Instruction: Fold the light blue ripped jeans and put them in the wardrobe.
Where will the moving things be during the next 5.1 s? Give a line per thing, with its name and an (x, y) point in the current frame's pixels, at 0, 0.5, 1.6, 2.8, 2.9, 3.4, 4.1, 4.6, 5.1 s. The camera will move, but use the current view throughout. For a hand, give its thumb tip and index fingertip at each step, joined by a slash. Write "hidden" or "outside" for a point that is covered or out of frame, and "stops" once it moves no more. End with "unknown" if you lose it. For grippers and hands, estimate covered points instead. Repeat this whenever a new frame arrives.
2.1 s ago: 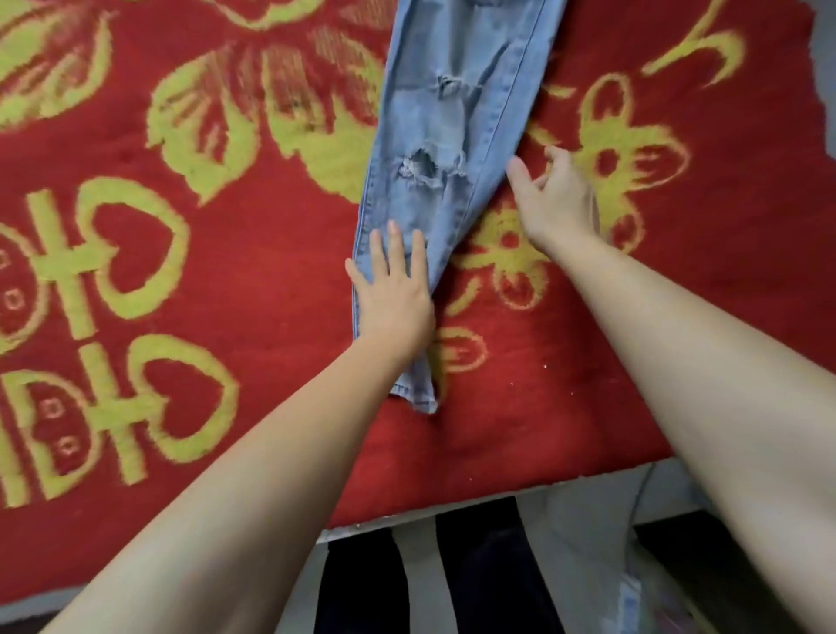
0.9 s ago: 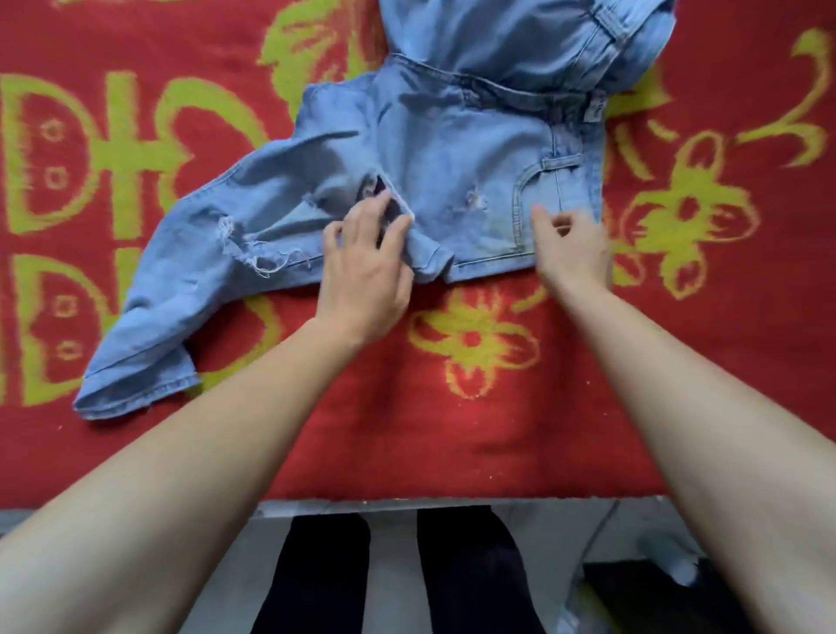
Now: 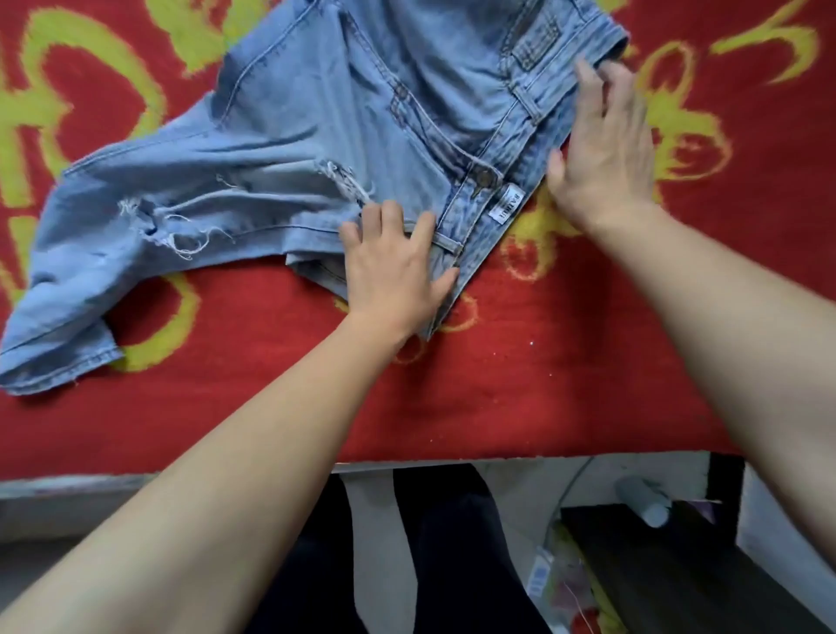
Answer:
light blue ripped jeans: (366, 137) (354, 146) hidden hidden hidden hidden (151, 303) (228, 324) (224, 335)
left hand: (454, 268)/(420, 232) (462, 295)/(434, 269) unknown
right hand: (560, 150)/(580, 78) (577, 164)/(556, 118) unknown

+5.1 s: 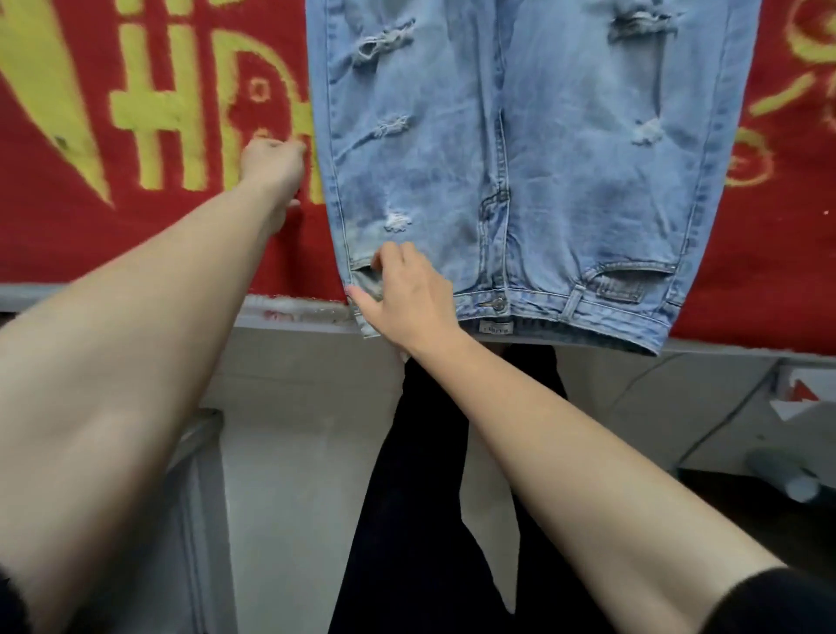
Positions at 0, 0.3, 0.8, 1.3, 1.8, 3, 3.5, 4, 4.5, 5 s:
light blue ripped jeans: (516, 150) (511, 172) (655, 88) (656, 151) outside outside outside outside outside (661, 36)
left hand: (302, 147)/(307, 161) (333, 66)/(310, 76) outside (738, 60)/(767, 37) outside outside outside outside outside outside
right hand: (350, 288)/(383, 269) (355, 284)/(364, 257) (606, 263)/(623, 281) (664, 290)/(663, 290) (730, 167)/(751, 148) outside outside outside outside (710, 156)/(752, 127)

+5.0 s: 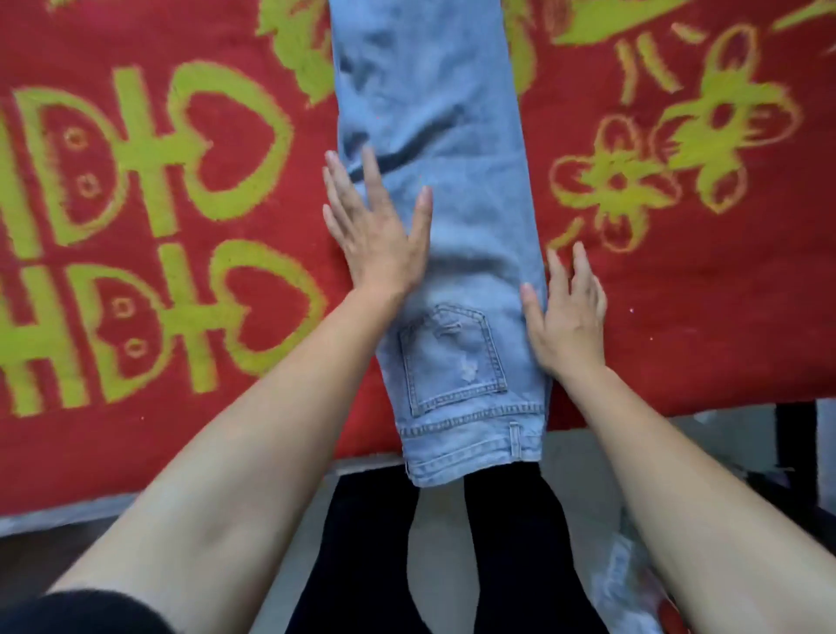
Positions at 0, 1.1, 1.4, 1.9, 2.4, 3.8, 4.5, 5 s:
light blue ripped jeans: (451, 222) (500, 325) (468, 257) (448, 255) (444, 213) (428, 78) (442, 239) (446, 234)
left hand: (426, 195)/(367, 156) (439, 476)/(453, 464) (425, 330)/(406, 331) (404, 307)/(373, 316) (420, 409)/(437, 319) (368, 46)/(327, 91) (381, 169)/(358, 203) (414, 77)/(423, 55)
right hand: (527, 289)/(554, 256) (610, 435)/(583, 436) (554, 262)/(540, 293) (466, 400)/(481, 319) (525, 377)/(511, 315) (486, 62)/(520, 95) (546, 178)/(542, 186) (514, 60)/(522, 74)

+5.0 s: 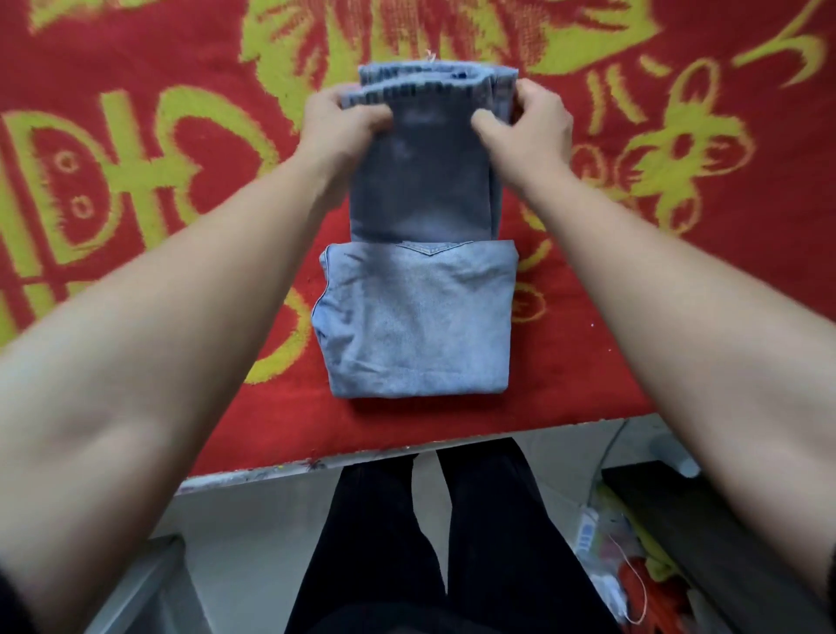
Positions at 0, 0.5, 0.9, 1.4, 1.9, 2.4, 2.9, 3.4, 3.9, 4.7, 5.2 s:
light blue ripped jeans: (421, 268) (418, 326) (418, 325) (413, 348) (343, 125) hidden hidden hidden hidden hidden hidden
left hand: (389, 129)/(398, 107) (371, 398)/(369, 382) (399, 286)/(385, 224) (383, 343)/(386, 303) (249, 189)/(245, 58) unknown
right hand: (480, 117)/(490, 123) (493, 392)/(490, 376) (448, 283)/(454, 203) (448, 355)/(451, 296) (407, 185)/(413, 59) unknown

